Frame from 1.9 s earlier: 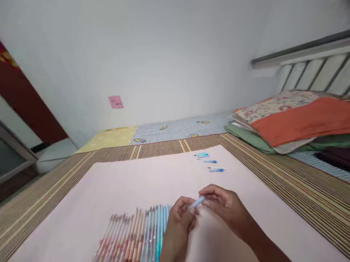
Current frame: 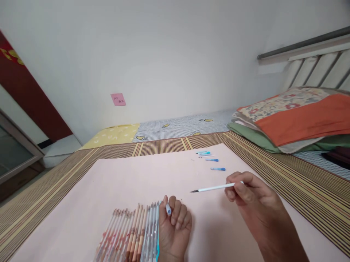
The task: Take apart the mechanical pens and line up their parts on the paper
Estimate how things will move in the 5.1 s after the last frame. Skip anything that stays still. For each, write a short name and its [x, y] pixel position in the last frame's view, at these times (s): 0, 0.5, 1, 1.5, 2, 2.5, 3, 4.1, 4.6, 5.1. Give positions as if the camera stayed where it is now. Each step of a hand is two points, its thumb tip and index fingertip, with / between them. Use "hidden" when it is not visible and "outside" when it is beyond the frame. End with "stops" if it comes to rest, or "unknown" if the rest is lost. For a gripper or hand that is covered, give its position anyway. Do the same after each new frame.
light blue pen front barrel: [168, 210] [167, 209] [173, 202] [176, 202] [180, 194] [177, 195] [171, 195] [168, 193] [167, 193] [175, 193]
white pen refill: [216, 188] [201, 207] [196, 202] [192, 202] [194, 190] [190, 192] [221, 176] [204, 201] stops
left hand: [166, 196]/[168, 215] [165, 195]/[168, 215] [167, 193]/[169, 211] [169, 192]/[172, 211] [179, 193]/[180, 196] [174, 193]/[174, 196] [168, 197]/[169, 198] [165, 194]/[166, 197] [165, 194]/[165, 198] [172, 194]/[172, 199]
right hand: [235, 181]/[232, 184] [215, 206]/[217, 209] [209, 200]/[210, 204] [205, 199]/[204, 202] [199, 186]/[197, 193] [196, 185]/[197, 196] [232, 170]/[231, 175] [195, 165]/[191, 164] unknown

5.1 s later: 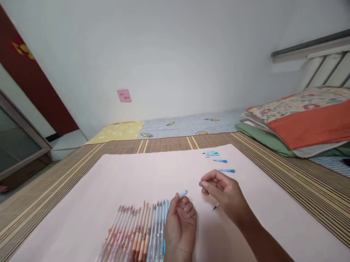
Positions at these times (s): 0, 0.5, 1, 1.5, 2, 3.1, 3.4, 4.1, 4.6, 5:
light blue pen front barrel: [183, 194] [191, 195] [188, 195] [182, 195] [190, 196] [202, 197] [194, 198] [182, 193] [191, 197] [191, 200]
white pen refill: [217, 207] [220, 204] [222, 202] [217, 192] [215, 193] [215, 195] [205, 196] [185, 181] [194, 186] [192, 182]
left hand: [180, 194]/[180, 200] [185, 195]/[188, 199] [183, 195]/[185, 201] [178, 195]/[180, 199] [184, 195]/[187, 200] [197, 193]/[198, 197] [189, 195]/[190, 197] [179, 197]/[179, 191] [190, 202]/[190, 199] [189, 198]/[195, 195]
right hand: [201, 179]/[202, 181] [200, 193]/[198, 195] [226, 188]/[218, 188] [228, 196]/[226, 199] [220, 193]/[221, 199] [213, 194]/[204, 190] [205, 197]/[197, 182] [233, 171]/[226, 169] [229, 175]/[228, 176] [226, 176]/[226, 179]

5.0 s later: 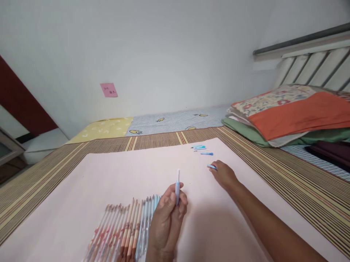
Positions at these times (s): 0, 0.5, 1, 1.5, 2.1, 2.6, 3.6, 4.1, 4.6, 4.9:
light blue pen front barrel: [177, 193] [172, 194] [168, 194] [163, 194] [166, 194] [180, 189] [180, 199] [194, 194] [188, 196] [185, 196]
white pen refill: [178, 175] [173, 181] [167, 183] [161, 185] [169, 184] [186, 180] hidden hidden hidden hidden
blue pen rear barrel with clicker: [212, 167] [197, 184] [187, 195] [188, 194] [187, 191] [207, 178] [206, 179] [206, 176] [202, 175] [200, 177]
left hand: [175, 191]/[181, 187] [183, 190]/[181, 192] [180, 190]/[178, 195] [176, 188]/[173, 191] [176, 187]/[176, 187] [180, 189]/[184, 193] [190, 193]/[191, 197] [191, 192]/[198, 203] [194, 192]/[191, 203] [188, 195]/[188, 202]
right hand: [212, 168]/[211, 170] [190, 183]/[193, 187] [186, 196]/[183, 196] [185, 192]/[185, 199] [186, 189]/[184, 194] [203, 179]/[203, 178] [203, 178]/[198, 178] [201, 183]/[196, 181] [192, 185]/[193, 189] [187, 186]/[189, 189]

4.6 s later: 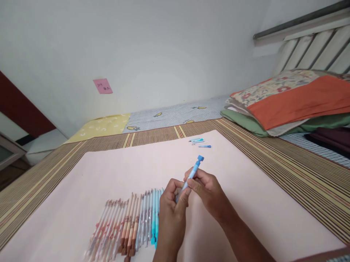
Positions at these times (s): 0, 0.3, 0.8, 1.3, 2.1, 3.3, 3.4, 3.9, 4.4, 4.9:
light blue pen front barrel: [183, 189] [181, 189] [190, 184] [188, 186] [193, 183] [173, 209] [170, 206] stops
blue pen rear barrel with clicker: [195, 168] [194, 170] [205, 164] [208, 163] [210, 163] [176, 248] [172, 241] stops
white pen refill: hidden hidden hidden hidden hidden hidden hidden [197, 145] [198, 147] [202, 157]
blue pen rear barrel with clicker: [206, 146] [206, 146] [206, 146] [206, 146] [206, 146] [206, 146] [206, 146] [206, 146] [202, 147] [211, 156]
left hand: [189, 185]/[186, 196] [184, 188]/[184, 194] [186, 184]/[193, 197] [192, 183]/[194, 185] [189, 182]/[195, 192] [160, 179]/[157, 180] [159, 179]/[157, 179] [160, 179]/[162, 180] stops
right hand: [187, 178]/[188, 182] [182, 179]/[185, 183] [193, 172]/[193, 177] [195, 170]/[195, 176] [195, 172]/[194, 175] [175, 223]/[169, 205] [174, 221]/[169, 204] [205, 143]/[200, 141] [203, 149]/[202, 148] [213, 158]/[211, 159]

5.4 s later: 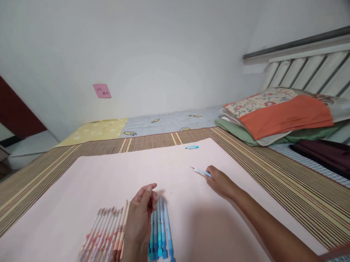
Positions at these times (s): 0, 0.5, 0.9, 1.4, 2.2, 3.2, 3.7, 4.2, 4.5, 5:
light blue pen front barrel: [200, 172] [194, 181] [181, 189] [163, 193] [154, 195] [164, 188] [170, 187] [177, 184] [175, 185] [185, 190]
white pen refill: [197, 170] [191, 185] [183, 185] [188, 186] [188, 186] [202, 169] [197, 175] [192, 179] [191, 179] [192, 182]
blue pen rear barrel with clicker: [208, 175] [202, 181] [194, 186] [194, 192] [196, 196] stops
left hand: [153, 185]/[156, 185] [155, 186]/[158, 186] [177, 190]/[174, 187] [163, 190]/[164, 193] [153, 189]/[153, 196] [160, 189]/[159, 192] [165, 189]/[164, 193] [170, 186]/[170, 188] [174, 186]/[172, 184] [183, 193]/[183, 197]
right hand: [208, 175]/[208, 177] [201, 182]/[202, 186] [191, 187]/[189, 191] [193, 188]/[194, 195] [196, 195]/[195, 196] [207, 169]/[205, 168] [211, 168]/[204, 171] [198, 176]/[191, 177] [194, 176]/[185, 178] [194, 176]/[188, 181]

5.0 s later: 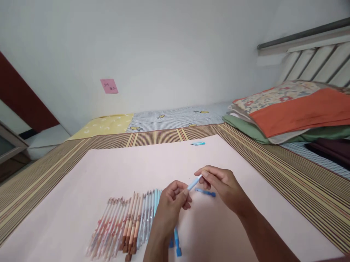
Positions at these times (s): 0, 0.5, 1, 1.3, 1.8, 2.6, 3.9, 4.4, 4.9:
light blue pen front barrel: [192, 185] [193, 188] [171, 182] [169, 181] [170, 182] [173, 187] [167, 188] stops
white pen refill: [200, 177] [195, 182] [172, 171] [170, 171] [171, 173] [175, 177] [168, 177] [175, 179] [174, 177]
blue pen rear barrel with clicker: [206, 192] [206, 192] [206, 192] [206, 192] [206, 192] hidden [187, 189] [187, 189] [187, 185]
left hand: [191, 187]/[190, 191] [192, 188]/[200, 194] [173, 180]/[179, 181] [171, 180]/[176, 179] [173, 181]/[177, 183] [182, 183]/[182, 189] [180, 184]/[177, 185] [181, 184]/[180, 187] [179, 182]/[178, 178]
right hand: [202, 172]/[196, 176] [198, 176]/[188, 177] [211, 163]/[207, 164] [207, 163]/[204, 166] [207, 168]/[202, 169] [188, 185]/[184, 185] [190, 191]/[189, 193] [189, 192]/[187, 193] [190, 188]/[188, 189]

